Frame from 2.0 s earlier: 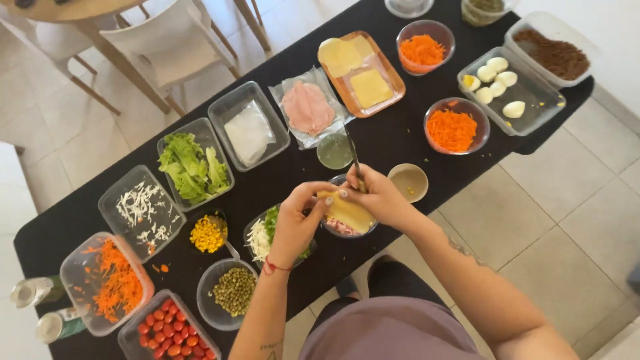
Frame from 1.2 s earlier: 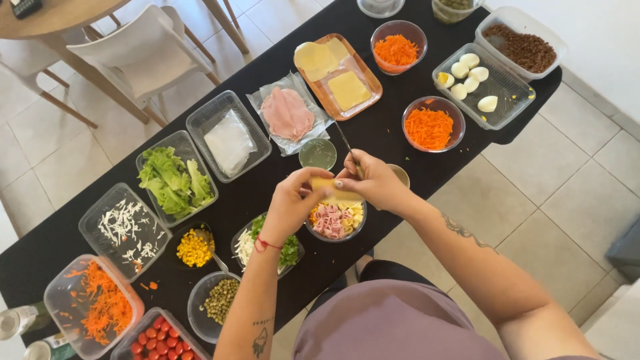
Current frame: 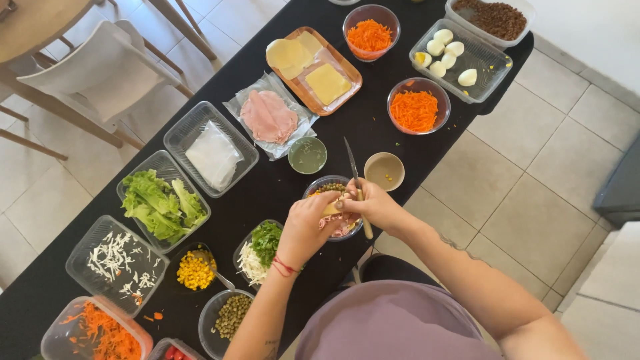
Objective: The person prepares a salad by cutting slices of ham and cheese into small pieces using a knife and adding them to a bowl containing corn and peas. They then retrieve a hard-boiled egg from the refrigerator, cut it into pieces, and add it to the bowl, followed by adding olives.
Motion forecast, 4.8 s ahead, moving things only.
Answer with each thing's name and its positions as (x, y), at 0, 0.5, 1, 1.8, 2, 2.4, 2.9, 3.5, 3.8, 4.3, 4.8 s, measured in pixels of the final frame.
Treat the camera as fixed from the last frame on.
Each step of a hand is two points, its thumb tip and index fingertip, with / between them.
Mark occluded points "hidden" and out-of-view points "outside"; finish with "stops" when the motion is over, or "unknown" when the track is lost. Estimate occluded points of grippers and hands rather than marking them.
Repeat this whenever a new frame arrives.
knife with cream handle: (357, 185) (355, 204) (353, 205) (354, 205) (351, 206) (362, 205) (372, 183) (358, 191) (366, 188) (365, 186) (347, 198)
yellow cheese slice: (332, 208) (347, 210) (344, 209) (346, 205) (345, 205) (331, 200) hidden hidden hidden (336, 207) (345, 209)
left hand: (344, 223)/(341, 196) (339, 214)/(339, 209) (343, 208)/(341, 206) (346, 201)/(341, 202) (347, 201)/(340, 202) (329, 192)/(327, 195) (352, 213)/(351, 204) (337, 206)/(331, 204) (348, 219)/(344, 209) (336, 210)/(338, 206) (342, 207)/(340, 208)
right hand: (337, 204)/(352, 194) (348, 206)/(350, 219) (354, 203)/(348, 225) (356, 197)/(354, 220) (351, 199)/(345, 224) (363, 198)/(360, 221) (363, 208)/(372, 198) (356, 211)/(363, 200) (365, 209)/(369, 200) (357, 197)/(363, 202) (340, 207)/(346, 217)

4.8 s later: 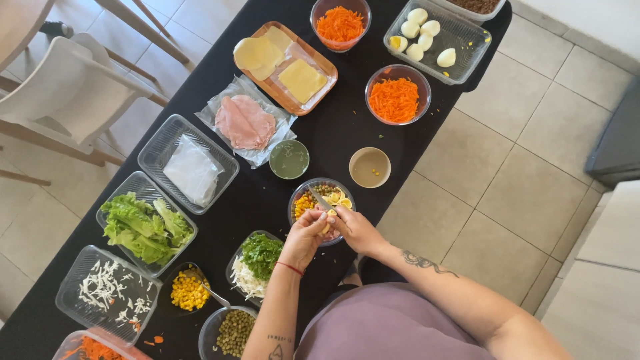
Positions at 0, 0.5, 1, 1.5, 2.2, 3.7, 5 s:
knife with cream handle: (329, 208) (345, 219) (348, 196) (353, 167) (349, 70) (314, 72) (314, 72)
yellow cheese slice: (329, 217) (310, 214) (301, 219) (291, 224) (280, 82) (272, 78) (272, 78)
left hand: (327, 213)/(326, 214) (311, 207)/(309, 204) (310, 220)/(309, 220) (286, 225)/(292, 212) (279, 77)/(271, 73) (317, 226)/(312, 227) (336, 220)/(324, 210)
right hand: (324, 215)/(333, 224) (344, 196)/(339, 226) (347, 209)/(346, 196) (361, 181)/(356, 161) (353, 56)/(340, 50) (336, 198)/(324, 198) (354, 193)/(330, 188)

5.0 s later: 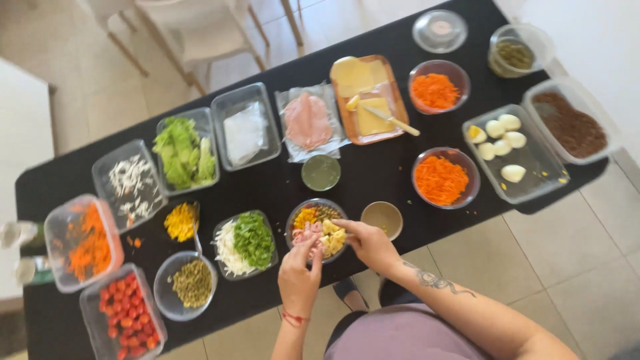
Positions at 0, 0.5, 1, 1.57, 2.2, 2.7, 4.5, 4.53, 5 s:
left hand: (320, 250)/(316, 236) outside outside outside outside outside unknown
right hand: (351, 238)/(334, 221) outside outside outside outside outside outside outside outside

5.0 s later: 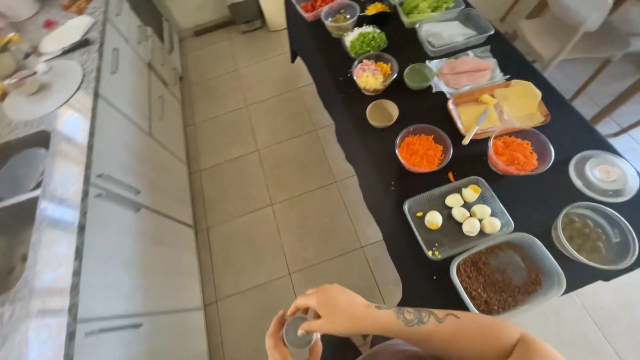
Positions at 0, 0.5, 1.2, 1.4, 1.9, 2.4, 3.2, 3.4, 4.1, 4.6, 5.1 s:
knife with cream handle: (475, 126) (475, 126) (475, 126) (475, 126) (475, 126) (475, 126) (475, 126) (475, 126) (482, 118) (464, 82) (458, 104)
small lidded sauce cup: (299, 333) (310, 148) (396, 82) (393, 89) (393, 80) (393, 69) stops
peeled hard-boiled egg: (460, 214) (460, 214) (460, 214) (460, 214) (460, 214) (460, 214) (472, 206) (469, 187) (449, 65) (456, 66) (468, 82)
left hand: (316, 337)/(282, 314) (304, 123)/(301, 97) (361, 37)/(366, 33) (368, 38)/(374, 32) (369, 38)/(380, 31) (391, 33)/(399, 32) (413, 98)/(419, 98) (434, 105)/(442, 106) (456, 35)/(463, 45) (462, 34)/(473, 46) (475, 47)/(488, 61)
right hand: (301, 332)/(291, 318) (297, 119)/(302, 101) (388, 53)/(398, 37) (389, 64)/(397, 46) (392, 54)/(393, 47) (406, 72)/(419, 73) (456, 177)/(467, 185) (463, 161)/(481, 163) (482, 112)/(485, 111) (463, 67)/(482, 50) (454, 94)/(466, 75)

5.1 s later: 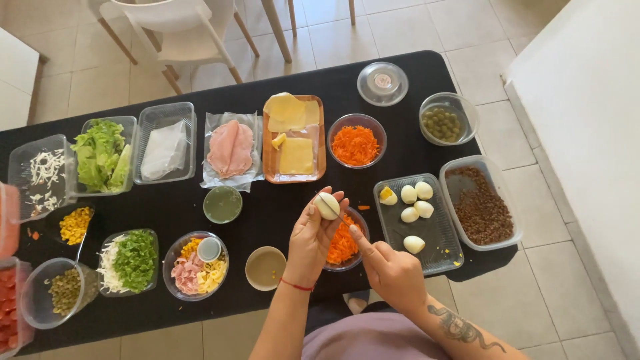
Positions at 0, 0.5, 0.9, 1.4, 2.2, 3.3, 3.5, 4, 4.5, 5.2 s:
knife with cream handle: (345, 222) (355, 230) (356, 231) (364, 231) (432, 244) stops
peeled hard-boiled egg: (327, 206) (338, 212) (341, 213) (354, 216) (305, 254) (173, 261) (175, 258) (178, 249) (186, 248) (186, 248)
left hand: (313, 205)/(329, 190) (327, 212)/(340, 195) (322, 207)/(343, 195) (347, 211)/(358, 200) (295, 254)/(302, 238) (147, 265)/(145, 257) (166, 257)/(168, 255) (160, 263)/(160, 246) (275, 226)/(278, 216) (393, 185)/(396, 179)
right hand: (369, 248)/(355, 231) (377, 255)/(363, 238) (377, 254)/(365, 234) (387, 257)/(376, 234) (332, 257)/(329, 240) (187, 247)/(183, 243) (188, 252)/(183, 245) (181, 246)/(179, 243) (382, 196)/(388, 199) (436, 135)/(438, 130)

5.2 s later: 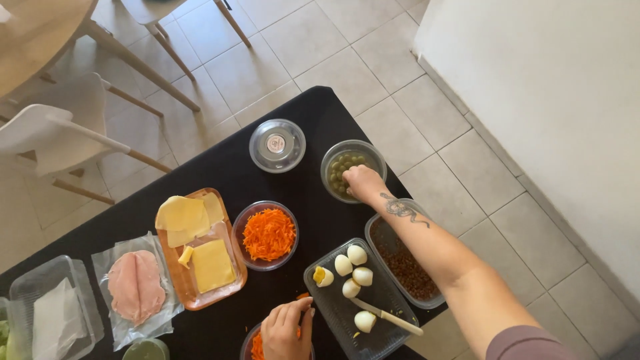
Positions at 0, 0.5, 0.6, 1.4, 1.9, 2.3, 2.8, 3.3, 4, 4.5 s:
handful of green olives: hidden hidden hidden hidden (341, 173) (350, 170) (356, 173) (287, 239) outside outside
left hand: (309, 310)/(310, 300) (321, 289)/(323, 282) (318, 290)/(319, 284) (316, 296)/(317, 290) (308, 314)/(309, 307) (301, 324)/(302, 319) outside/(282, 359) outside outside outside
right hand: (351, 190)/(351, 185) (339, 183)/(335, 174) (346, 185)/(341, 179) (349, 163)/(347, 164) (341, 177)/(342, 169) (349, 165)/(339, 162) (355, 170)/(348, 166) (286, 237)/(280, 226) outside outside

